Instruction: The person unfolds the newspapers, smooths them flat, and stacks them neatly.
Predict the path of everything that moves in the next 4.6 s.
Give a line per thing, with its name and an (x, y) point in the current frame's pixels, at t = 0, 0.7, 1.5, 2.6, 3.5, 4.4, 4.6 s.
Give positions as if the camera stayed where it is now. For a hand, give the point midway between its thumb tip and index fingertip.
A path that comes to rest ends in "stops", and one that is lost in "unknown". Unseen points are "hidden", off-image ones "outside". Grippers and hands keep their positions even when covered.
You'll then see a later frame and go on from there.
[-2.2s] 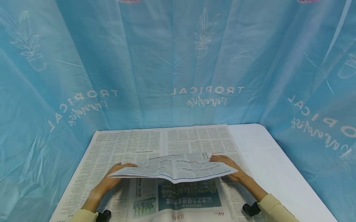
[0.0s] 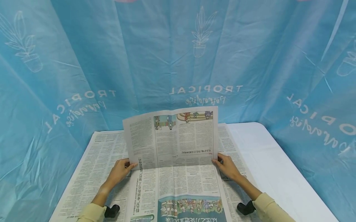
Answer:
left hand: (138, 164) (137, 165) (137, 168) (136, 170) (135, 167) (175, 159) (182, 158)
right hand: (212, 159) (214, 164) (214, 166) (214, 170) (217, 180) (222, 180) (222, 181)

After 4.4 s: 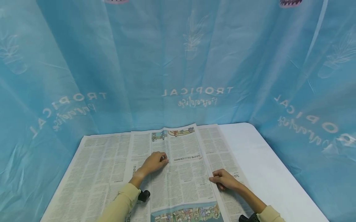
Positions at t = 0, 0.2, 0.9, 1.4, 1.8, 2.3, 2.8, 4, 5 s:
newspaper with colorful illustration: (171, 175) (171, 175) (172, 176) (168, 168) (168, 167) (168, 168) (168, 168) (168, 164) (173, 176)
left hand: (168, 161) (176, 160) (193, 155) (200, 156) (202, 157) (202, 158) (202, 158) (194, 158) (183, 157)
right hand: (216, 180) (215, 181) (215, 181) (214, 181) (213, 181) (213, 181) (212, 181) (212, 178) (208, 165)

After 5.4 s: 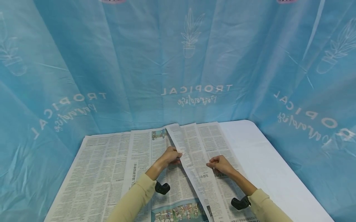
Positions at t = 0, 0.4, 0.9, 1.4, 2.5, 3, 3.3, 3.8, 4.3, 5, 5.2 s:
newspaper with colorful illustration: (174, 174) (174, 174) (176, 174) (175, 174) (173, 175) (167, 175) (163, 176) (158, 176) (154, 176) stops
left hand: (182, 154) (175, 151) (159, 150) (142, 156) (135, 171) (123, 174) (114, 175) (102, 180) (87, 182) (69, 182) (64, 183)
right hand: (208, 165) (209, 166) (212, 167) (213, 164) (213, 164) (215, 164) (217, 164) (221, 164) (227, 163) (232, 163) (234, 163)

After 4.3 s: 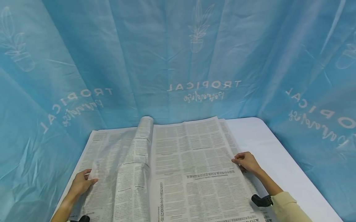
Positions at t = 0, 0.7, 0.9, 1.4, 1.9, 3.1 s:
left hand: (95, 176) (77, 176) (73, 177) (73, 171) (75, 177) unknown
right hand: (233, 161) (239, 161) (241, 162) (245, 162) (245, 162) unknown

